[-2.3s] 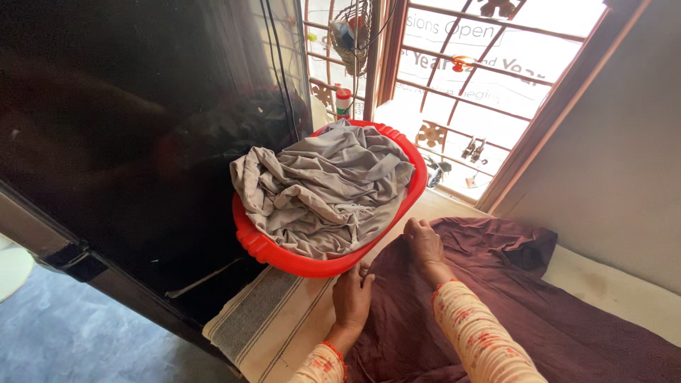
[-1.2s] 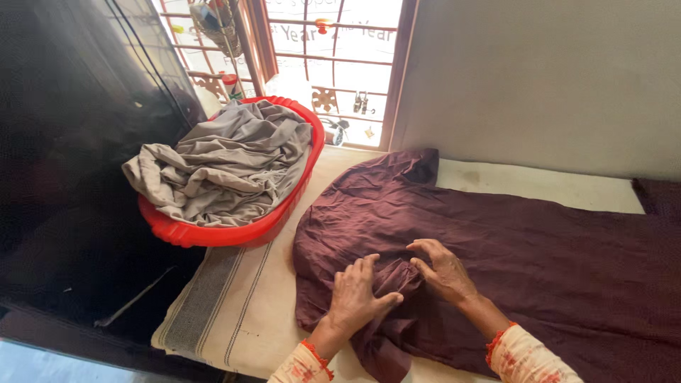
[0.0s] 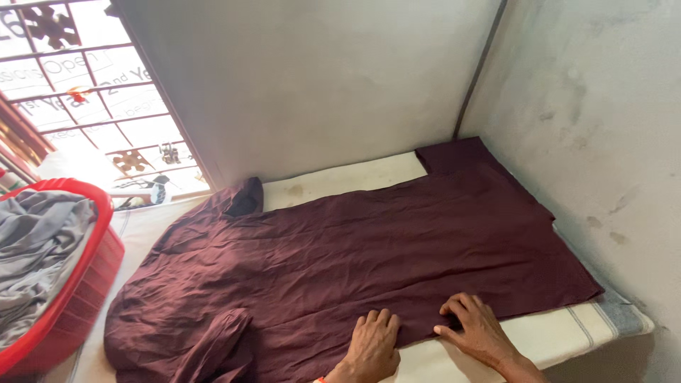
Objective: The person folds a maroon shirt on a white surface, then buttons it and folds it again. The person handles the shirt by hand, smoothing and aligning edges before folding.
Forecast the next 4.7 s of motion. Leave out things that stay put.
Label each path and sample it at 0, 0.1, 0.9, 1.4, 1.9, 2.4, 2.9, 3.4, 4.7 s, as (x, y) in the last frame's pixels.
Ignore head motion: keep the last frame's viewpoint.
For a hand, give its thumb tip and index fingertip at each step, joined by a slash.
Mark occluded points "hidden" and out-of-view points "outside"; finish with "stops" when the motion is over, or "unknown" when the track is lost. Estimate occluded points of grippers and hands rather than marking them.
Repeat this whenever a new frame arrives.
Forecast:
maroon shirt: (351, 268) (348, 267) (365, 259) (361, 258) (365, 244) (366, 244) (375, 248) (389, 237) (379, 247)
left hand: (389, 350)/(392, 330) (397, 343)/(402, 325) (425, 333)/(429, 312) (479, 316)/(469, 311) (476, 230)/(482, 226) (397, 191)/(402, 181) (392, 185)/(390, 183) (400, 186)/(396, 178) (376, 211)/(351, 192)
right hand: (436, 331)/(442, 315) (448, 336)/(448, 315) (563, 287)/(547, 272) (563, 278)/(561, 280) (496, 203)/(492, 199) (479, 176)/(469, 156) (477, 165)/(479, 164) (457, 167)/(451, 154) (390, 219)/(386, 195)

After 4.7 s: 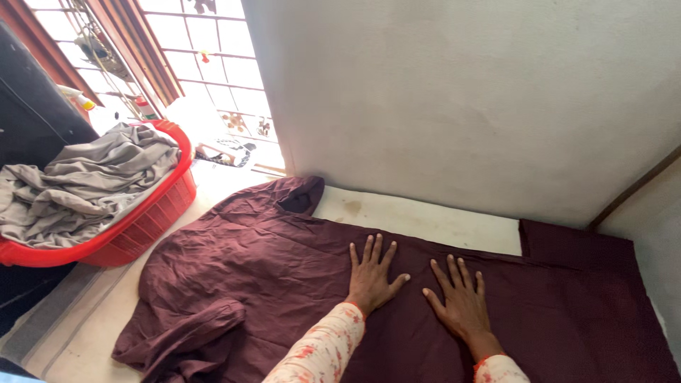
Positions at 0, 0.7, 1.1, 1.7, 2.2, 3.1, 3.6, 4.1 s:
maroon shirt: (394, 317) (343, 306) (342, 278) (342, 268) (337, 261) (324, 262) (338, 267) (330, 267)
left hand: (409, 277)/(392, 241) (327, 256)/(324, 229) (268, 235)/(263, 215) (247, 223)/(248, 212) (242, 223)/(243, 218) (226, 214)/(232, 209) (220, 207)/(220, 212) (215, 208)/(195, 197)
right hand: (424, 293)/(434, 262) (342, 263)/(346, 246) (289, 248)/(293, 228) (294, 201)/(313, 196) (273, 171)/(283, 167) (211, 242)/(199, 233) (227, 230)/(245, 220) (252, 235)/(246, 212)

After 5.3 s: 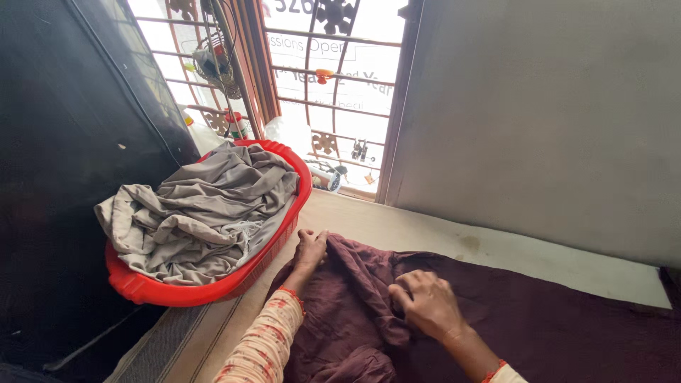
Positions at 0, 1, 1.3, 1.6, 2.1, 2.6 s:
left hand: (327, 230)/(310, 231) (320, 243)/(318, 233) (319, 248)/(311, 229) (313, 249)/(315, 232) (304, 237)/(302, 232) (317, 248)/(310, 230)
right hand: (392, 292)/(404, 284) (384, 286)/(381, 274) (402, 277)/(394, 266) (400, 285)/(400, 275) (388, 297)/(382, 271) (367, 297)/(359, 284)

